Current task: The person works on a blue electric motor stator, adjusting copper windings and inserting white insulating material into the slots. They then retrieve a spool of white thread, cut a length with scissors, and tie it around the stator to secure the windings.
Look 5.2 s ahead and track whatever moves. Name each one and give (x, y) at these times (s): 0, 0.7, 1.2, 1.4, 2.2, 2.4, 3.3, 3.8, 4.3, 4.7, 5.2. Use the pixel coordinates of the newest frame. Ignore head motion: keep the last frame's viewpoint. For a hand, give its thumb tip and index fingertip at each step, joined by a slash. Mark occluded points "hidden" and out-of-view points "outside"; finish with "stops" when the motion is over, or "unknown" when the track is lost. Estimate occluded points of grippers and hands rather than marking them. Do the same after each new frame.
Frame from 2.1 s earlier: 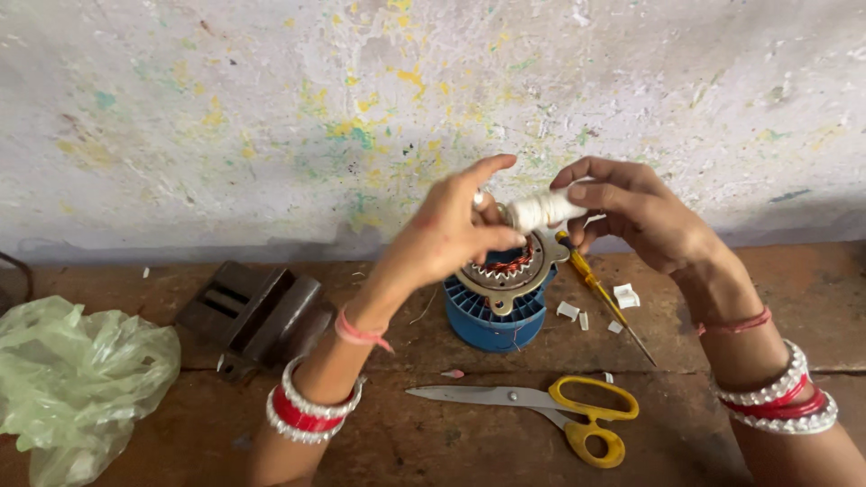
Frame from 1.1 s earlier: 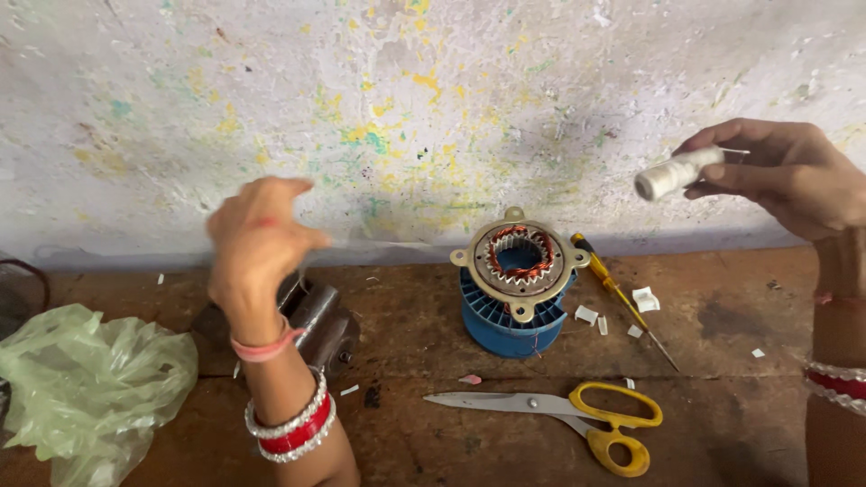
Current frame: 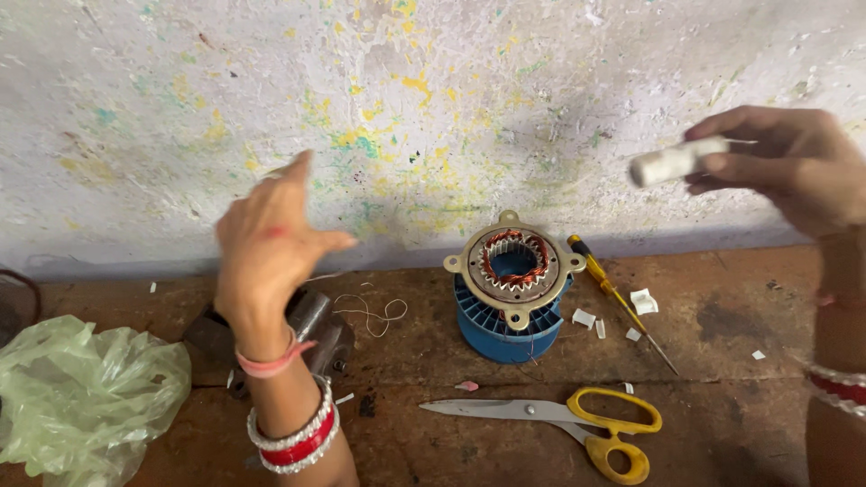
spool of white thread: (678, 162) (651, 169) (599, 197) (590, 184) (627, 183) (592, 203) (634, 179) (654, 168) (620, 189) (668, 166) (581, 205)
length of white thread: (372, 311) (383, 291) (390, 310) (372, 303) (379, 311) (379, 311) (365, 302) (373, 305) (362, 301) (371, 300) (363, 308)
left hand: (353, 235)/(305, 152) (391, 159)/(398, 192) (480, 241)/(450, 132) (561, 240)/(546, 151) (313, 223)/(270, 159) (472, 239)/(459, 131) (280, 238)/(276, 241) (321, 242)/(261, 153) (551, 225)/(563, 197) (345, 219)/(342, 210) (545, 256)/(539, 168)
right hand: (709, 160)/(693, 142) (680, 173)/(666, 152) (632, 202)/(617, 172) (625, 192)/(612, 161) (658, 183)/(643, 160) (624, 205)/(608, 172) (671, 181)/(657, 155) (696, 161)/(675, 141) (655, 184)/(638, 157) (703, 162)/(681, 139) (617, 205)/(601, 171)

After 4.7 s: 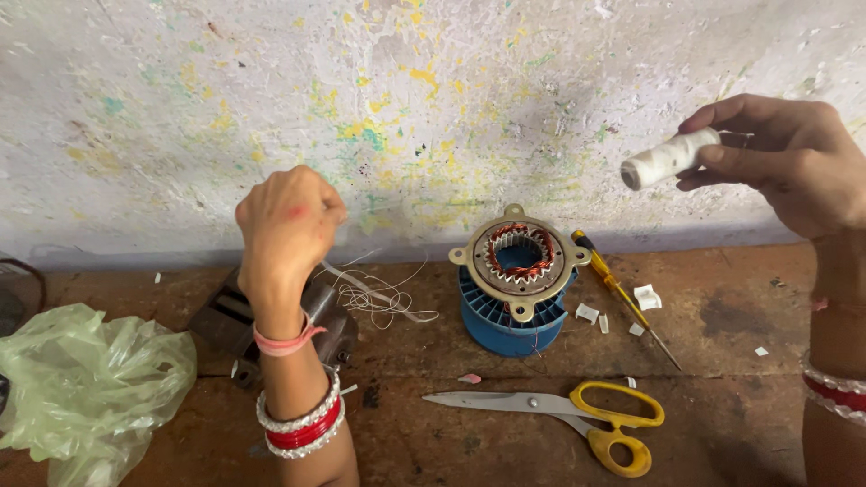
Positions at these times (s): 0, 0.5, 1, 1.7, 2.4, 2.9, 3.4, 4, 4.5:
spool of white thread: (670, 158) (582, 196) (607, 226) (679, 316) stops
yellow-handled scissors: (556, 406) (556, 406) (556, 406) (556, 406) (552, 404) (554, 409) (582, 448) (607, 389) (616, 389)
length of white thread: (374, 294) (366, 301) (396, 303) (355, 294) (357, 289) (353, 293) (391, 309) (400, 302) (405, 302)
left hand: (348, 212)/(345, 203) (547, 249)/(542, 161) (470, 206)/(476, 209) (528, 323)/(521, 314) (525, 316)/(518, 307) (515, 302)/(507, 301) (502, 286)/(496, 287) (479, 238)/(484, 240) (482, 210)/(484, 207)
right hand: (705, 156)/(683, 132) (619, 198)/(603, 165) (648, 216)/(618, 195) (673, 298)/(657, 284) (622, 447)/(607, 396) (626, 478)/(601, 399) (643, 472)/(635, 423) (732, 458)/(639, 400) (723, 462)/(613, 434)

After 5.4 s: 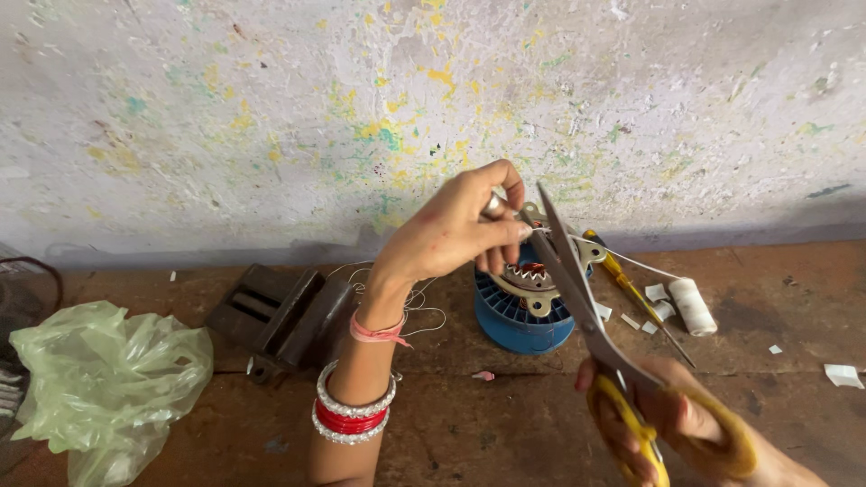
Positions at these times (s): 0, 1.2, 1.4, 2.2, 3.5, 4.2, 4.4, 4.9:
yellow-handled scissors: (598, 344) (665, 243) (726, 256) (624, 396) stops
length of white thread: (414, 303) (396, 293) (391, 293) (444, 310) (428, 261) (481, 199) (442, 172) (549, 216)
left hand: (520, 222)/(512, 207) (623, 293)/(633, 300) (602, 272)/(620, 250) (520, 216)/(550, 164) (465, 208)/(462, 212) (473, 191)/(481, 197) (439, 175)/(446, 182) (513, 195)/(518, 197)
right hand: (690, 404)/(585, 392) (820, 259)/(650, 288) (831, 311)/(677, 308) (622, 283)/(606, 242) unknown

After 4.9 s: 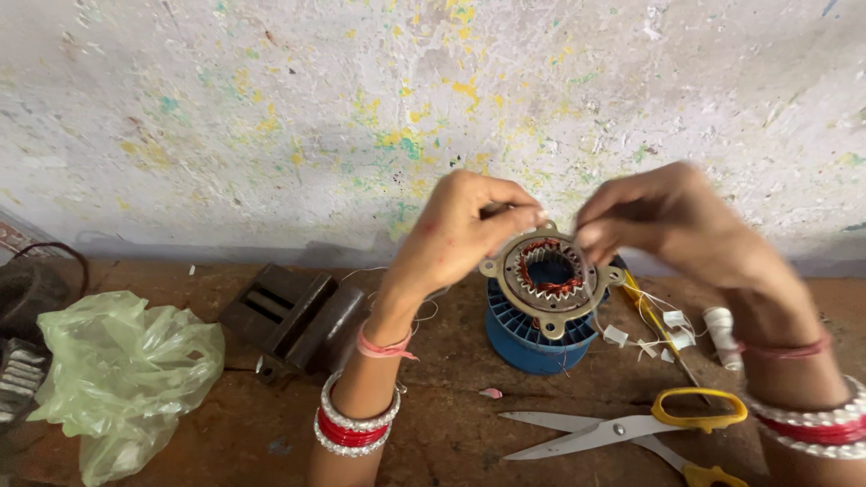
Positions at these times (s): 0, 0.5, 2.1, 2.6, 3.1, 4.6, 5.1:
length of white thread: (568, 237) (498, 205) (469, 177) (496, 201) (642, 158) (666, 283) (671, 282)
left hand: (532, 215)/(538, 216) (474, 192)/(480, 194) (447, 177)/(454, 181) (492, 199)/(498, 200) (393, 168)/(398, 167) (576, 242)/(577, 144) (558, 232)/(567, 229)

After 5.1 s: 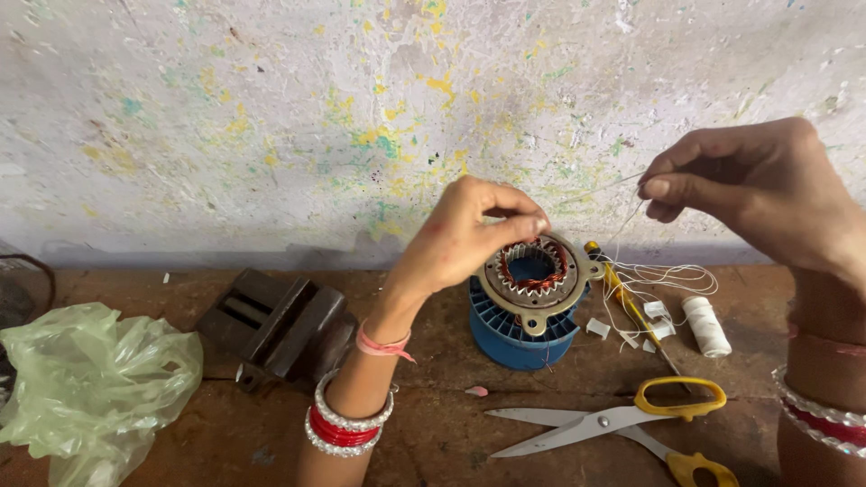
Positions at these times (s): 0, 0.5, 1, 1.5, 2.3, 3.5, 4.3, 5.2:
left hand: (536, 227)/(546, 223) (478, 168)/(479, 164) (494, 166)/(499, 164) (571, 218)/(577, 210) (581, 231)/(590, 233) (389, 122)/(403, 123) (387, 130)/(400, 132) (497, 174)/(507, 163)
right hand: (659, 187)/(651, 181) (662, 197)/(662, 193) (661, 201)/(649, 194) (634, 224)/(620, 207) (606, 235)/(595, 171) (609, 203)/(596, 185) (703, 243)/(665, 154) (607, 185)/(611, 182)

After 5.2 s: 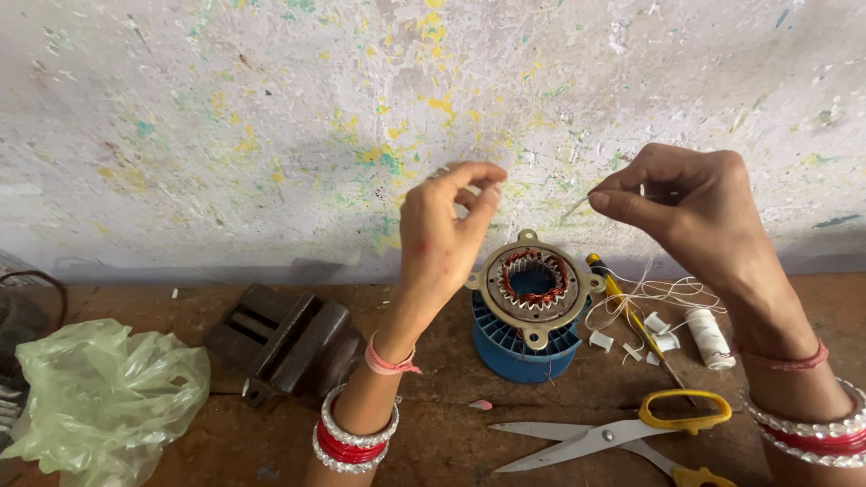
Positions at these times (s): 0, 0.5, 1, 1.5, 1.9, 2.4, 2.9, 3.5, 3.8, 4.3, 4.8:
length of white thread: (652, 289) (644, 287) (641, 289) (590, 300) (621, 287) (642, 291) (617, 289) (636, 290) (638, 288) (626, 286) (620, 289)
left hand: (495, 190)/(505, 180) (553, 212)/(551, 202) (538, 212)/(536, 210) (530, 190)/(541, 197) (552, 198)/(555, 212) (538, 197)/(537, 190) (545, 212)/(522, 183) (548, 217)/(522, 196) (546, 215)/(518, 203) (535, 195)/(536, 182) (552, 220)/(533, 181)
right hand: (602, 200)/(605, 197) (595, 201)/(598, 196) (594, 197)/(598, 195) (550, 234)/(546, 220) (559, 225)/(557, 215) (577, 216)/(571, 215) (567, 217)/(565, 205) (576, 215)/(575, 210) (576, 223)/(572, 214) (582, 201)/(581, 194) (568, 216)/(563, 202)

